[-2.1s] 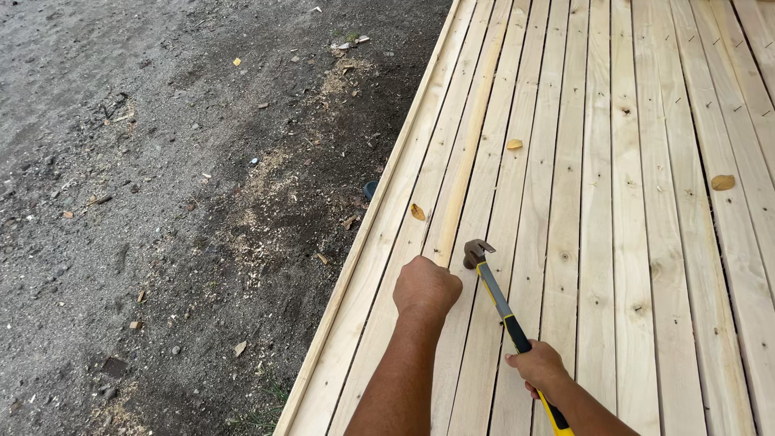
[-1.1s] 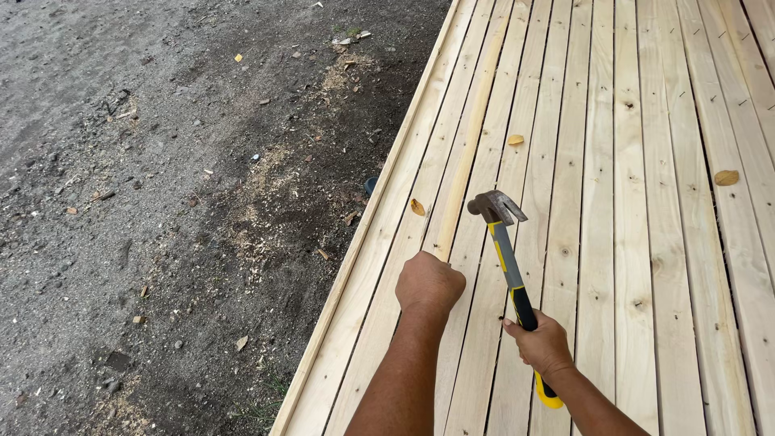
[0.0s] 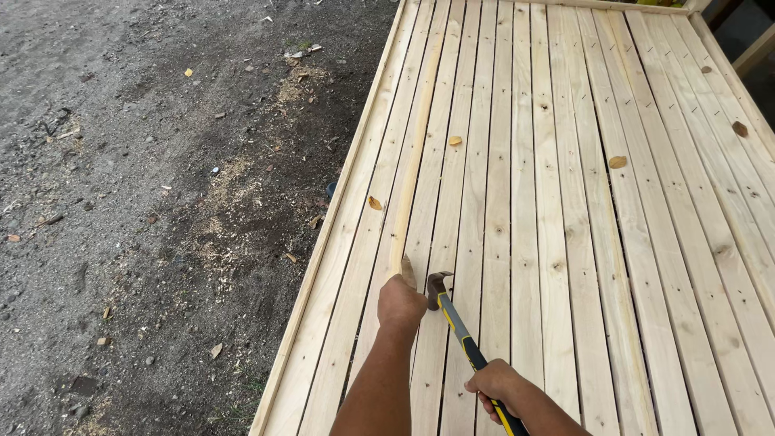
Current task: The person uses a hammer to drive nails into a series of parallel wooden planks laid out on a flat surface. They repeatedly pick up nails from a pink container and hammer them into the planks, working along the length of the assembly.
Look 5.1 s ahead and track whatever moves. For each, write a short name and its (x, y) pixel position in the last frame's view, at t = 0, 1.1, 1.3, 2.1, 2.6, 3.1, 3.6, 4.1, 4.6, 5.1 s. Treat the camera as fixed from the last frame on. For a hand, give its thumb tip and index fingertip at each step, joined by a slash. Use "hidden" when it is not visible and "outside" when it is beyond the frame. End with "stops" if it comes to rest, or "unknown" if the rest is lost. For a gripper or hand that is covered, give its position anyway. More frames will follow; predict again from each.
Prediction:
claw hammer with yellow, gray and black handle: (466, 339) (497, 393) (515, 391) (606, 366) (561, 378) (492, 399) (443, 418) (435, 396) (417, 394) (402, 407)
small wooden wedge block: (408, 274) (403, 344) (425, 344) (483, 342) (480, 350) (403, 380) (311, 396) (310, 374) (313, 368) (308, 372)
left hand: (412, 290)/(409, 292) (402, 362)/(398, 347) (423, 359)/(421, 347) (484, 361)/(469, 338) (489, 369)/(477, 361) (411, 395)/(398, 386) (320, 417)/(307, 405) (311, 380)/(304, 379) (303, 386)/(303, 367) (297, 392)/(296, 369)
right hand: (467, 386)/(480, 392) (484, 419)/(501, 429) (499, 415)/(514, 426) (594, 395)/(615, 407) (555, 410)/(576, 420) (483, 428)/outside outside (427, 427)/(440, 430) (410, 425)/(424, 425) outside

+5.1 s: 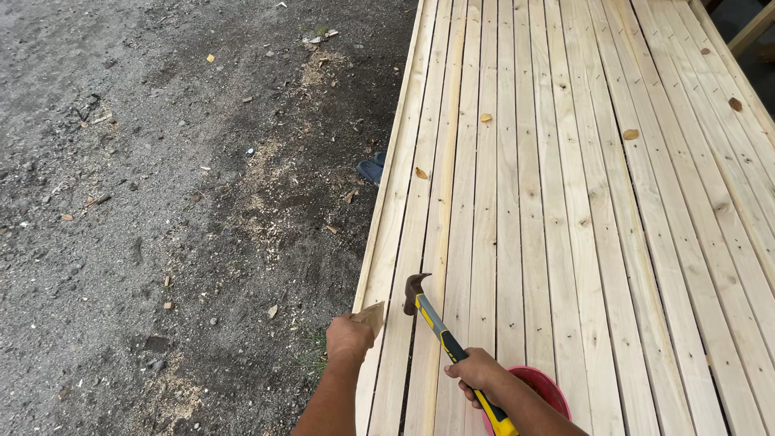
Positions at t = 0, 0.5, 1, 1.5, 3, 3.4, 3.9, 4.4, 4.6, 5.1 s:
claw hammer with yellow, gray and black handle: (452, 346) (444, 349) (446, 349) (440, 329) (437, 356) (451, 336) (450, 336) (453, 328) (442, 344) (444, 335)
small wooden wedge block: (371, 319) (390, 324) (381, 321) (382, 320) (385, 304) (384, 293) stops
left hand: (365, 334)/(358, 318) (396, 347)/(390, 337) (384, 319)/(369, 324) (383, 332)/(380, 324) (392, 316)/(386, 316) (391, 305)/(386, 304) (394, 305)/(386, 303) (394, 305)/(387, 303) (401, 303)/(389, 304) (393, 307)/(387, 305)
right hand: (447, 371)/(457, 371) (437, 373)/(447, 374) (441, 374)/(451, 376) (428, 359)/(441, 359) (423, 376)/(436, 376) (432, 369)/(446, 370) (438, 376)/(451, 375) (438, 367)/(449, 373) (441, 383)/(453, 388) (439, 369)/(451, 378)

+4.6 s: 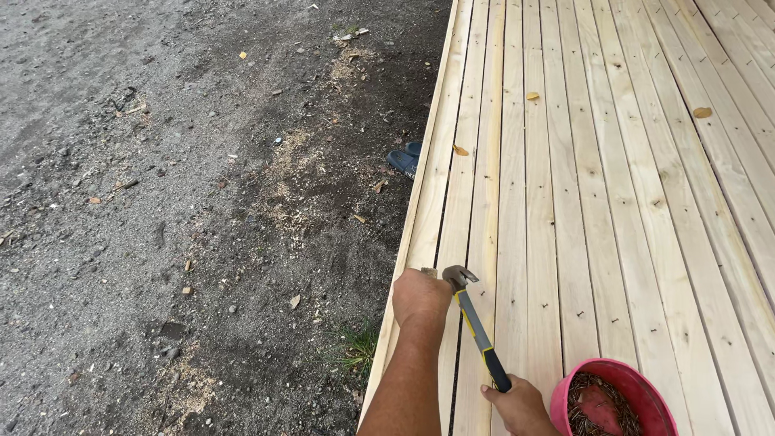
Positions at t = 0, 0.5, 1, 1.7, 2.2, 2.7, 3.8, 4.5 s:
claw hammer with yellow, gray and black handle: (483, 343) (486, 332) (478, 338) (514, 369) (559, 377) (509, 385) (518, 345) (526, 336)
small wooden wedge block: (429, 274) (426, 275) (427, 274) (425, 288) (423, 292) (418, 274) (440, 301) (446, 293)
left hand: (443, 286)/(428, 289) (434, 290)/(426, 289) (440, 284)/(428, 289) (430, 308)/(424, 288) (433, 315)/(422, 287) (432, 300)/(427, 278) (450, 320)/(442, 296) (455, 314)/(439, 291)
right hand: (482, 387)/(496, 394) (480, 371)/(495, 382) (481, 381)/(496, 388) (492, 413)/(506, 422) (523, 411)/(538, 427) (503, 414)/(517, 425) (506, 379)/(523, 388) (511, 372)/(523, 386)

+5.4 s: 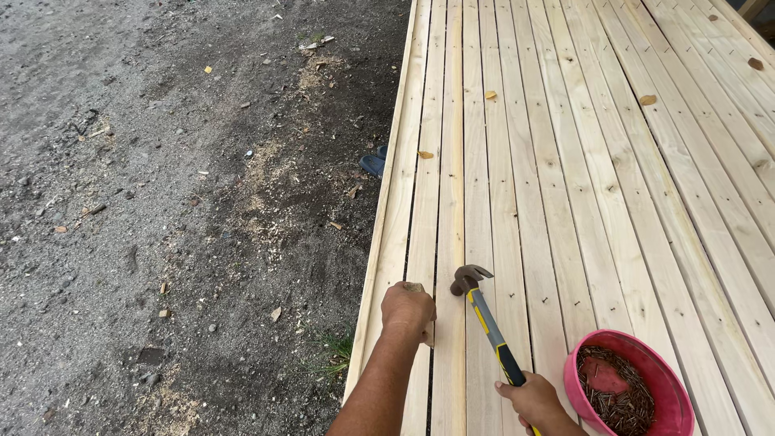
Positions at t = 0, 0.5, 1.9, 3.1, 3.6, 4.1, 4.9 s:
claw hammer with yellow, gray and black handle: (496, 342) (491, 347) (524, 321) (529, 324) (542, 314) (533, 316) (553, 291)
small wooden wedge block: (417, 293) (420, 280) (441, 295) (443, 283) (445, 285) (445, 284) (453, 288)
left hand: (431, 313)/(412, 293) (435, 301)/(423, 281) (453, 301)/(435, 288) (458, 296)/(436, 282) (458, 300)/(438, 282) (459, 303)/(440, 286) (462, 310)/(447, 287)
right hand: (498, 386)/(515, 395) (493, 395)/(511, 404) (531, 376)/(547, 385) (550, 389)/(558, 384) (561, 383)/(575, 386) (563, 385)/(571, 384) (546, 357)/(555, 365)

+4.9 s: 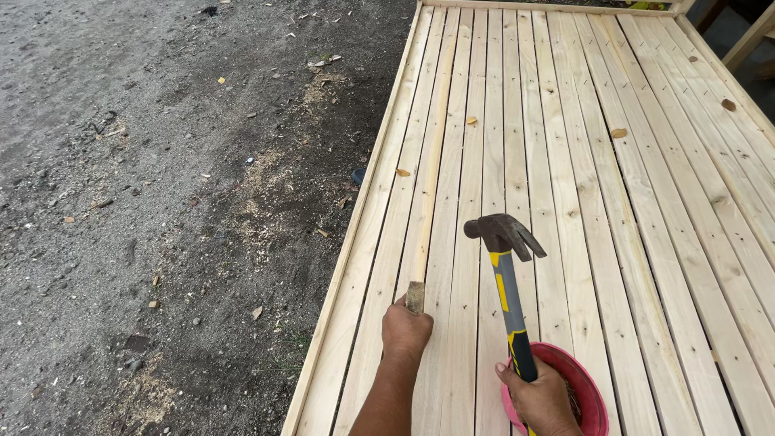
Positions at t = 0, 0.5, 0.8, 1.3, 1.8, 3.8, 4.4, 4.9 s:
claw hammer with yellow, gray and black handle: (511, 308) (475, 360) (488, 297) (480, 303) (483, 323) hidden (474, 385) (478, 396)
small wooden wedge block: (415, 298) (413, 300) (415, 300) (421, 297) (422, 298) hidden hidden (420, 336)
left hand: (421, 319)/(412, 297) (416, 323)/(414, 305) (419, 319)/(412, 299) (424, 320)/(425, 302) (424, 320)/(422, 299) (442, 342)/(435, 316) (451, 321)/(435, 323) (433, 337)/(433, 360)
right hand: (499, 370)/(507, 378) (464, 398)/(476, 408) (466, 343)/(477, 357) (464, 353)/(475, 363) (468, 367)/(479, 379) unknown

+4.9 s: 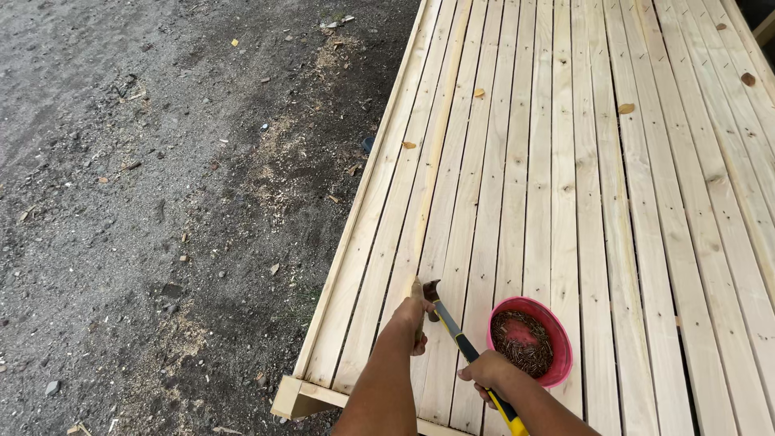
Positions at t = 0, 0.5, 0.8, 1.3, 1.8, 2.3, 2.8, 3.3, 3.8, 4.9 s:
claw hammer with yellow, gray and black handle: (466, 348) (468, 339) (480, 337) (497, 336) (533, 331) (495, 363) (536, 384) (506, 368) (493, 349) (486, 341)
small wooden wedge block: (418, 294) (428, 225) (434, 280) (424, 306) (428, 306) (435, 302) (423, 292) (422, 291) (424, 289) (430, 272)
pink container of nails: (529, 343) (529, 343) (529, 343) (529, 343) (529, 343) (529, 343) (579, 362) stops
left hand: (428, 296)/(428, 315) (439, 214)/(426, 234) (443, 269)/(434, 277) (424, 310)/(422, 318) (429, 306)/(426, 317) (441, 294)/(434, 302) (426, 285)/(421, 292) (421, 287)/(418, 297) (424, 285)/(420, 292) (432, 281)/(424, 279)
right hand: (455, 374)/(473, 382) (470, 377)/(488, 383) (480, 374)/(489, 380) (495, 376)/(512, 385) (523, 373)/(541, 386) (495, 411)/(518, 414) (509, 423)/outside (483, 401)/(508, 417) (480, 387)/(499, 400) (480, 381)/(500, 390)

